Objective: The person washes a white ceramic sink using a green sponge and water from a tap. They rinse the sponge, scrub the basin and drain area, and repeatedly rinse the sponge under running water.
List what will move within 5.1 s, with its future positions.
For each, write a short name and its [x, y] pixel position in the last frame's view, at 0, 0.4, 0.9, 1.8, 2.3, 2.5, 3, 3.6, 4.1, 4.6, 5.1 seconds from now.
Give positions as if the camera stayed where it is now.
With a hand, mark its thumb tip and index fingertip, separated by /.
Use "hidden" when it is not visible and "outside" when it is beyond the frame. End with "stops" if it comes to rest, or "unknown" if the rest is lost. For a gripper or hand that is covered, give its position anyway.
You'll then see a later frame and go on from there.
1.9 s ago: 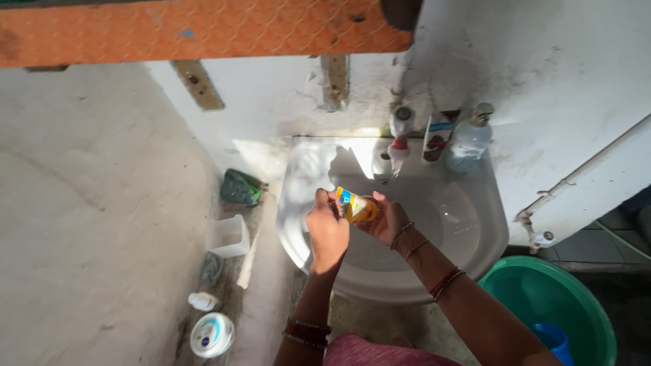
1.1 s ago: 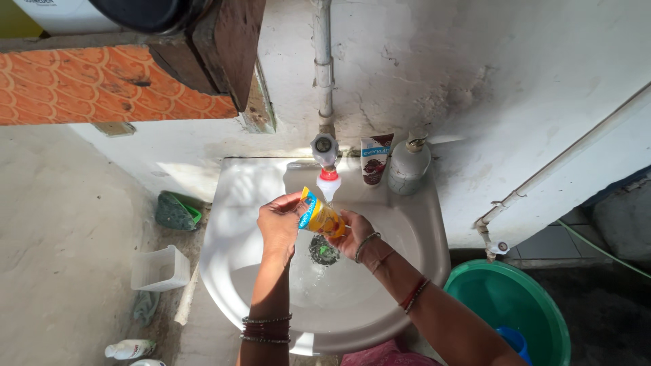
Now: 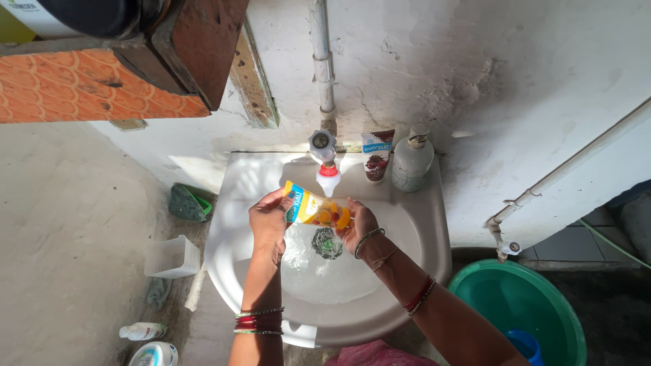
yellow face wash tube: [316, 209] [344, 212] [319, 213] [247, 165] [234, 160] [234, 161] [231, 155] stops
small white tube with red band: hidden hidden hidden hidden hidden hidden outside outside outside [371, 204] [308, 198]
left hand: [291, 197]/[288, 189] [309, 211]/[312, 204] [299, 203]/[296, 190] [229, 146]/[230, 139] [221, 144]/[219, 132] [222, 150]/[207, 128] [216, 300]/[210, 285] outside outside/[108, 354] [344, 186]/[343, 180] [294, 186]/[288, 185]
right hand: [350, 199]/[340, 206] [383, 195]/[376, 199] [346, 204]/[336, 208] [341, 205]/[328, 214] [336, 205]/[325, 214] [330, 207]/[319, 215] [235, 258]/[228, 268] outside [197, 287]/[190, 280] [408, 193]/[406, 193] [339, 205]/[330, 203]

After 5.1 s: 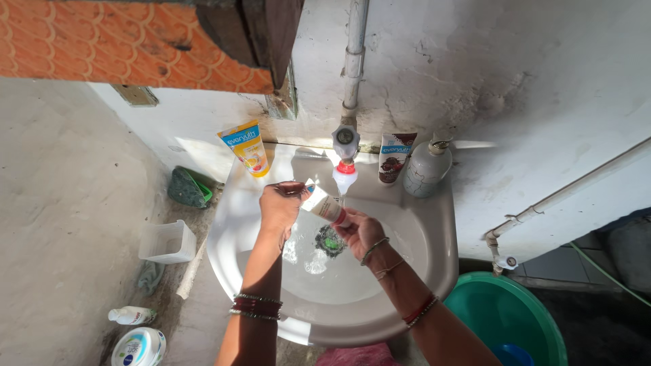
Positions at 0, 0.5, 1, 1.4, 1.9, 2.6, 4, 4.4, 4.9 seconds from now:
small white tube with red band: [325, 205] [354, 205] [342, 206] [346, 206] [344, 200] [294, 152] [296, 147] stops
left hand: [310, 189]/[303, 188] [327, 206]/[330, 203] [328, 205]/[326, 191] [320, 209]/[323, 205] [324, 198]/[325, 185] [278, 135]/[282, 131] [182, 320]/[160, 302] outside outside
right hand: [352, 213]/[342, 210] [390, 198]/[384, 190] [355, 206]/[344, 207] [375, 191]/[373, 190] [369, 199]/[353, 203] [364, 200]/[351, 202] [203, 283]/[191, 296] outside outside

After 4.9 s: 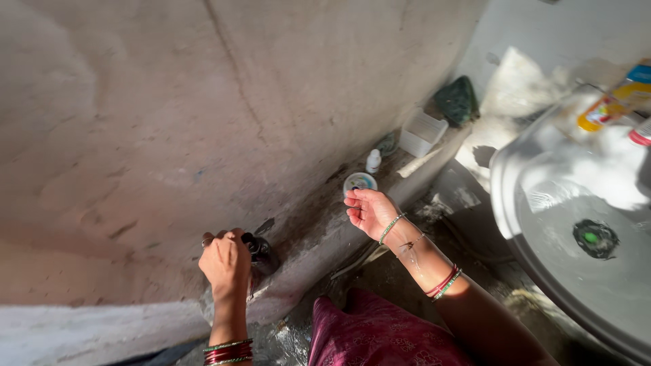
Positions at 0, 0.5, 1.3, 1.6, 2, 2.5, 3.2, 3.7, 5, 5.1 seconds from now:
black pump bottle: [258, 254] [297, 210] outside outside [619, 200] [614, 196] [620, 188] [626, 196] outside outside
left hand: [243, 242]/[243, 238] [291, 198]/[289, 192] [647, 177]/[647, 175] [638, 211]/[650, 215] [606, 140]/[609, 139] [578, 145]/[585, 151] [640, 132]/[647, 134] outside outside outside
right hand: [356, 191]/[350, 195] [406, 188]/[395, 191] outside outside outside outside outside [638, 232]/[609, 223] outside/[635, 226] [649, 231]/[632, 227]

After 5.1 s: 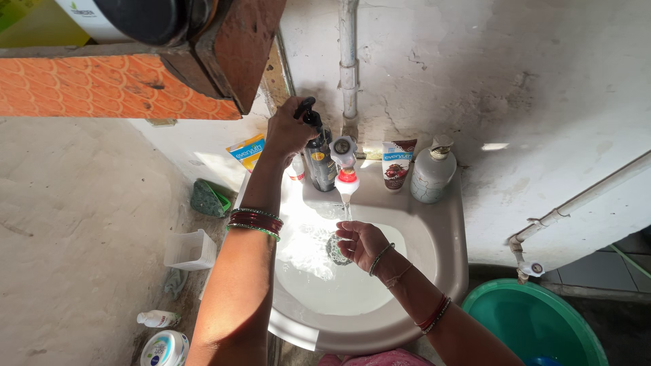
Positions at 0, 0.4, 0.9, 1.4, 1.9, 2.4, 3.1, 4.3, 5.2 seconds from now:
white bottle with teal pump: hidden hidden hidden outside outside [174, 319] [400, 221] [400, 216] [362, 220]
left hand: [319, 132]/[311, 108] [313, 117]/[311, 100] [273, 228]/[251, 208] outside outside [95, 339]/[87, 335] [338, 206]/[341, 203] [344, 213]/[353, 215] [353, 203]/[345, 189]
right hand: [345, 225]/[339, 228] [348, 222]/[343, 225] [290, 233]/[288, 233] outside outside [250, 295]/[241, 270] [442, 221]/[450, 211] [441, 208]/[447, 194] [384, 226]/[373, 222]

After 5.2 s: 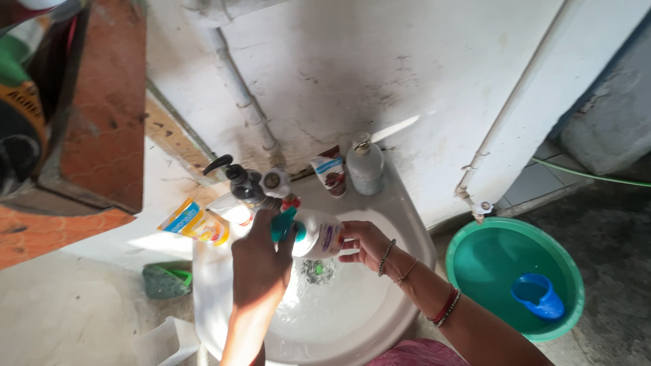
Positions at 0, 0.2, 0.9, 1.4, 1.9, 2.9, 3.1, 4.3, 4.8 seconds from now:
white bottle with teal pump: [313, 234] [324, 213] [326, 192] [328, 191] [325, 182] [308, 185] [239, 208] stops
white tap knob: [274, 182] hidden hidden hidden hidden hidden hidden [250, 208] [270, 183]
left hand: [293, 226]/[280, 216] [305, 193]/[289, 186] [306, 164]/[294, 162] [304, 162]/[294, 160] [298, 148]/[296, 143] [300, 149]/[281, 122] [297, 219]/[265, 197] [193, 363]/[181, 355] [197, 357]/[186, 348]
right hand: [339, 229]/[330, 228] [342, 228]/[348, 208] [361, 190]/[381, 172] [355, 163]/[362, 147] [333, 160]/[340, 164] [337, 159]/[336, 150] [291, 238]/[289, 230] [279, 196]/[255, 199] [287, 180]/[286, 161]

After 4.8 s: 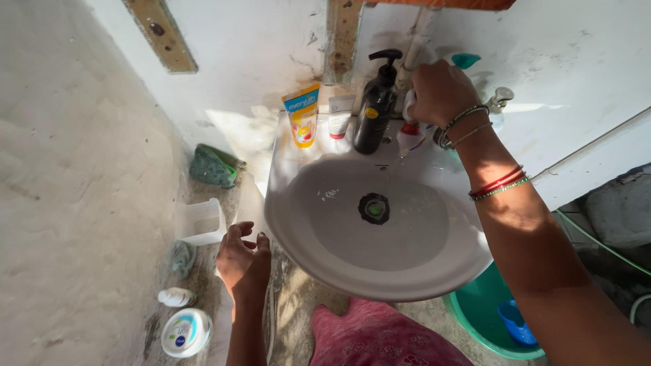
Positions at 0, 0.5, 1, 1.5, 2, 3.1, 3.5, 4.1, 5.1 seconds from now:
small green ball: [374, 208] [374, 208] [374, 208] [357, 206] [338, 204] [200, 346] outside stops
white Nivea jar lid: [185, 332] [185, 332] [185, 332] [185, 332] [185, 332] [185, 332] [184, 334] outside [171, 344]
left hand: [261, 240]/[251, 229] [246, 246]/[236, 234] [299, 238]/[289, 226] [345, 235]/[338, 225] [333, 208]/[328, 204] outside [220, 326]/[164, 324] outside [204, 332]/[159, 335]
right hand: [414, 111]/[420, 93] [399, 101]/[416, 85] [382, 199]/[383, 202] [374, 214]/[375, 215] [339, 208]/[339, 198] [237, 291]/[231, 284] [236, 315]/[222, 300] [221, 334]/[201, 324] [212, 311]/[205, 290]

